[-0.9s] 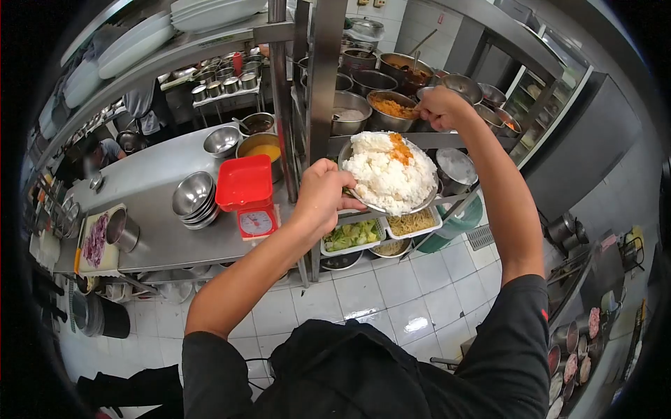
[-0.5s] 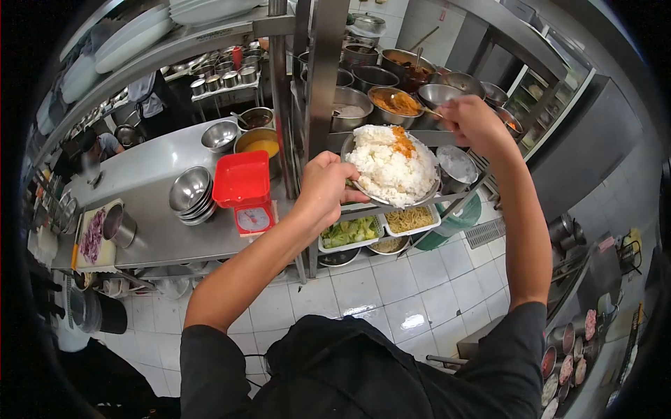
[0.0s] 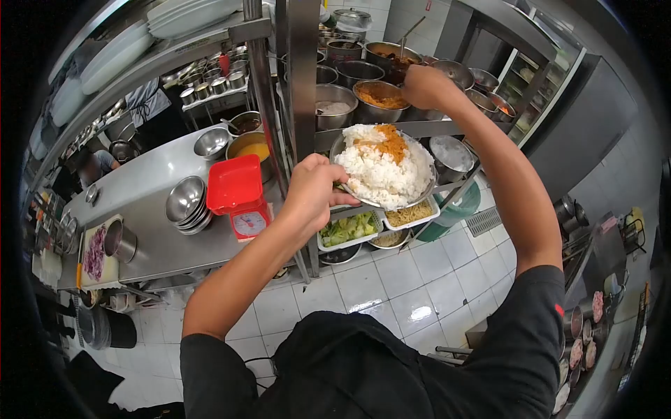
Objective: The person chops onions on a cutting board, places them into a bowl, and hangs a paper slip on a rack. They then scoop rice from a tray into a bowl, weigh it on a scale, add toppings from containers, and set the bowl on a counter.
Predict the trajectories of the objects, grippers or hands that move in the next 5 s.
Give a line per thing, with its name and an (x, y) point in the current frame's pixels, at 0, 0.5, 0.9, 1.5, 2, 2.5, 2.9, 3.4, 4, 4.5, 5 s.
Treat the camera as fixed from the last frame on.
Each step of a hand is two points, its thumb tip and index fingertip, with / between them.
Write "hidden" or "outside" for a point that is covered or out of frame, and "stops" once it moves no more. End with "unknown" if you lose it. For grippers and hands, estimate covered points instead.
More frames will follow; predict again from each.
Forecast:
steel bowl of rice: (383, 167) (379, 166) (382, 162) (379, 166) (378, 164) (385, 163) (377, 178) (242, 229) (137, 201) (145, 190) (132, 180)
metal topping spoon: (405, 100) (402, 101) (414, 103) (408, 101) (403, 99) (413, 118) hidden hidden hidden hidden hidden
left hand: (344, 170)/(338, 167) (339, 168)/(333, 164) (343, 164)/(338, 160) (340, 170)/(334, 167) (340, 167)/(334, 163) (346, 166)/(340, 162) (339, 184)/(332, 179) (208, 265)/(202, 265) (127, 219)/(128, 216) (138, 200)/(137, 198) (139, 189)/(142, 189)
right hand: (410, 87)/(416, 92) (415, 93)/(415, 95) (434, 102)/(427, 108) (398, 87)/(407, 92) (413, 90)/(409, 97) (440, 119)/(437, 119) (409, 94)/(411, 94) (431, 81)/(431, 68) (384, 169)/(382, 160) (220, 192)/(235, 174) (225, 200)/(236, 189)

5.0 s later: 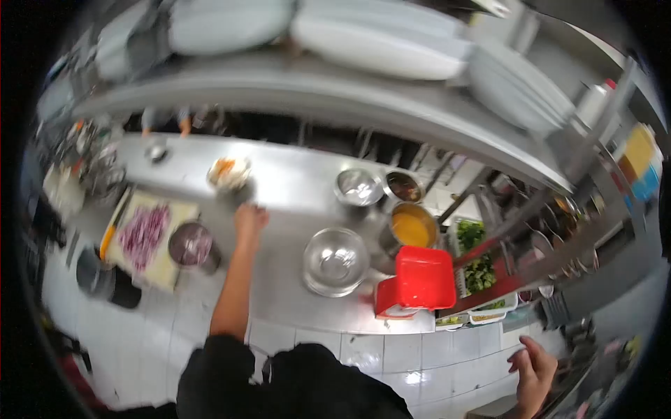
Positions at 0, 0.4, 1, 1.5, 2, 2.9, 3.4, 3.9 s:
white ceramic dish: hidden (484, 22) (429, 23) hidden (273, 233) (261, 215) stops
empty steel bowl: (359, 189) (359, 189) (359, 189) (359, 189) (359, 189) (359, 189) (355, 187) (329, 168)
left hand: (256, 204)/(259, 205) (470, 76)/(444, 25) outside unknown
right hand: (523, 353)/(522, 340) (532, 359)/(531, 347) (538, 377)/(537, 368) (529, 357)/(527, 347) (497, 346)/(494, 334) (447, 367)/(445, 360) (452, 397)/(452, 392) (483, 371)/(481, 362)

